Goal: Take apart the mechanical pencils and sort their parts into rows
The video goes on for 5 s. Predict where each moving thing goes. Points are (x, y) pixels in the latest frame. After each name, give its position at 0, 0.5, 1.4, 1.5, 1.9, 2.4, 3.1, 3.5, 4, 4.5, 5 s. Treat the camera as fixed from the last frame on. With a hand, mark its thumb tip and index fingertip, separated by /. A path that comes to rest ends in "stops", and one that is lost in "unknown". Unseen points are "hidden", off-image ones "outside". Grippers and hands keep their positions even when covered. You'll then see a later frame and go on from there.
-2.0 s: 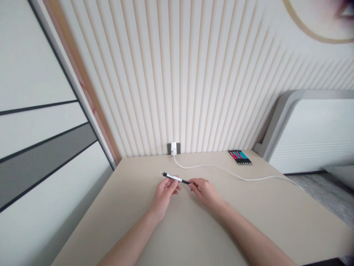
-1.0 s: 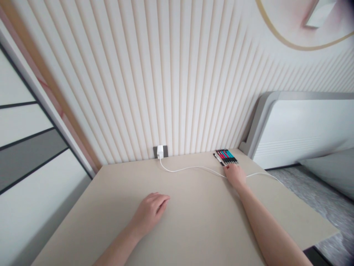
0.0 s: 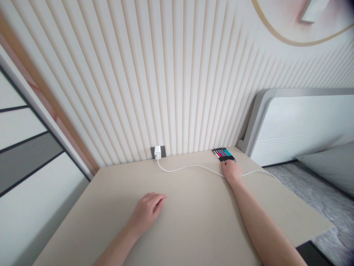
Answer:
left hand: (163, 200)/(166, 200) (163, 200)/(167, 200) (162, 201)/(166, 201) (161, 200)/(164, 200) (158, 198)/(159, 201) (161, 210)/(157, 217) (162, 212)/(158, 219) (161, 213)/(157, 219) (163, 206)/(159, 214) stops
right hand: (223, 162)/(225, 166) (223, 161)/(225, 166) (222, 161)/(225, 165) (222, 161)/(225, 165) (205, 166)/(207, 171) (174, 212)/(182, 214) (174, 211)/(181, 214) (175, 211)/(182, 214) (193, 177)/(197, 186) (219, 159)/(225, 154) (221, 160)/(223, 157)

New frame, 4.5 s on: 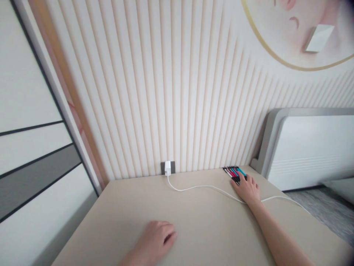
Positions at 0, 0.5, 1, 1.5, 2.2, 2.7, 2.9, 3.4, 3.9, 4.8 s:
bunch of colored mechanical pencils: (235, 173) (235, 173) hidden hidden (228, 168) (168, 209) (165, 210) (167, 209) (163, 208) (163, 209)
left hand: (174, 234)/(168, 245) (175, 234)/(168, 245) (175, 236)/(169, 246) (175, 236)/(169, 246) (175, 235)/(169, 243) (168, 219)/(171, 206) (165, 217)/(170, 203) (166, 215)/(166, 203) (165, 216)/(169, 204) (166, 213)/(166, 201)

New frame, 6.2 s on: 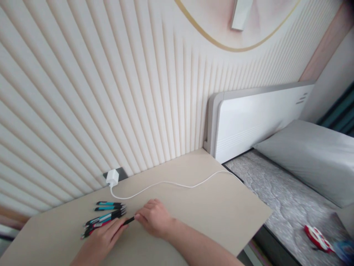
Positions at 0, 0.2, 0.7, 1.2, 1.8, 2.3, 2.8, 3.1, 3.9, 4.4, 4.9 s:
red pencil barrel: (119, 225) (123, 223) (127, 220) (120, 235) (117, 239) (111, 245) (111, 256) (114, 249) (117, 248) (116, 251) (111, 246)
black pencil grip section: (129, 220) (130, 219) (131, 218) (129, 231) (128, 232) (123, 236) (124, 243) (129, 234) (135, 230) (131, 237) (144, 221)
right hand: (135, 220)/(139, 219) (134, 221)/(139, 218) (134, 218)/(141, 217) (130, 235)/(135, 230) (126, 224)/(129, 236) (121, 239)/(123, 246) (122, 249)/(122, 247) (129, 237)/(133, 227) (138, 234)/(133, 231) (134, 241)/(130, 240) (144, 225)/(143, 225)

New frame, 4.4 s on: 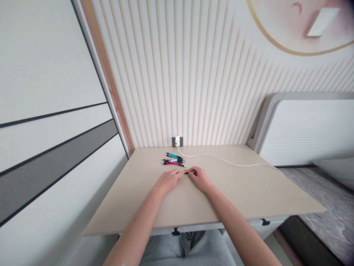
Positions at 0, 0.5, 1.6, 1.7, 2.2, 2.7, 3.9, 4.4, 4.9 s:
black pencil grip section: (188, 173) (195, 169) (189, 173) (189, 173) (190, 173) (190, 173) (184, 174) stops
thin white inner tube: hidden (185, 168) (184, 176) (183, 173) (199, 159) (189, 164) stops
left hand: (177, 177)/(187, 170) (176, 175)/(182, 168) (183, 177)/(178, 179) (181, 175)/(177, 177) (178, 173)/(177, 175) (179, 173)/(178, 176) (185, 177)/(184, 176) (187, 178)/(185, 177) (186, 177)/(186, 174)
right hand: (191, 173)/(188, 173) (197, 169)/(195, 170) (189, 175)/(188, 176) (193, 170)/(192, 172) (207, 163)/(205, 164) (196, 168)/(194, 169) (189, 172)/(189, 179) (189, 173)/(189, 179) (191, 172)/(190, 176)

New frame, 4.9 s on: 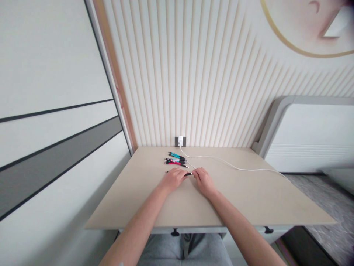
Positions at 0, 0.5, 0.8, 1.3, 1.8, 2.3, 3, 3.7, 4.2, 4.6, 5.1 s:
small metal spring: (208, 164) (208, 164) (208, 164) (208, 164) (208, 164) (208, 164) (208, 164) hidden hidden hidden (200, 174)
left hand: (188, 177)/(188, 175) (187, 178)/(184, 181) stops
right hand: (193, 172)/(191, 177) (192, 175)/(192, 182) (191, 176)/(190, 176) (191, 176)/(189, 175) (192, 175)/(190, 172) (192, 176)/(189, 175) (219, 169)/(217, 169) (197, 170)/(197, 170) (202, 172)/(202, 175) (200, 173)/(200, 175) (203, 177)/(200, 175)

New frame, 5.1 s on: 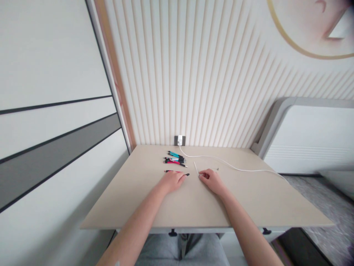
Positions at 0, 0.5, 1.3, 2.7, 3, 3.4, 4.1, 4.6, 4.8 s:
red pencil barrel: (175, 171) (175, 171) (176, 171) (175, 171) (175, 171) (176, 171) (184, 173) (187, 174) (188, 174)
black pencil grip section: (187, 174) (187, 174) (187, 174) (188, 175) (189, 173) (207, 165) (202, 163) stops
left hand: (186, 176)/(184, 180) (186, 176)/(183, 180) (186, 176)/(184, 179) (185, 175)/(187, 172) (185, 175)/(185, 173) (176, 171)/(176, 173) (184, 175)/(184, 174) (182, 172)/(182, 169) (181, 171)/(181, 169)
right hand: (202, 176)/(199, 174) (202, 170)/(200, 170) (195, 175)/(193, 177) (191, 179)/(189, 180) (194, 174)/(191, 172) (209, 167)/(207, 165) (195, 171)/(191, 168) (189, 176)/(186, 176) (188, 177)/(186, 176)

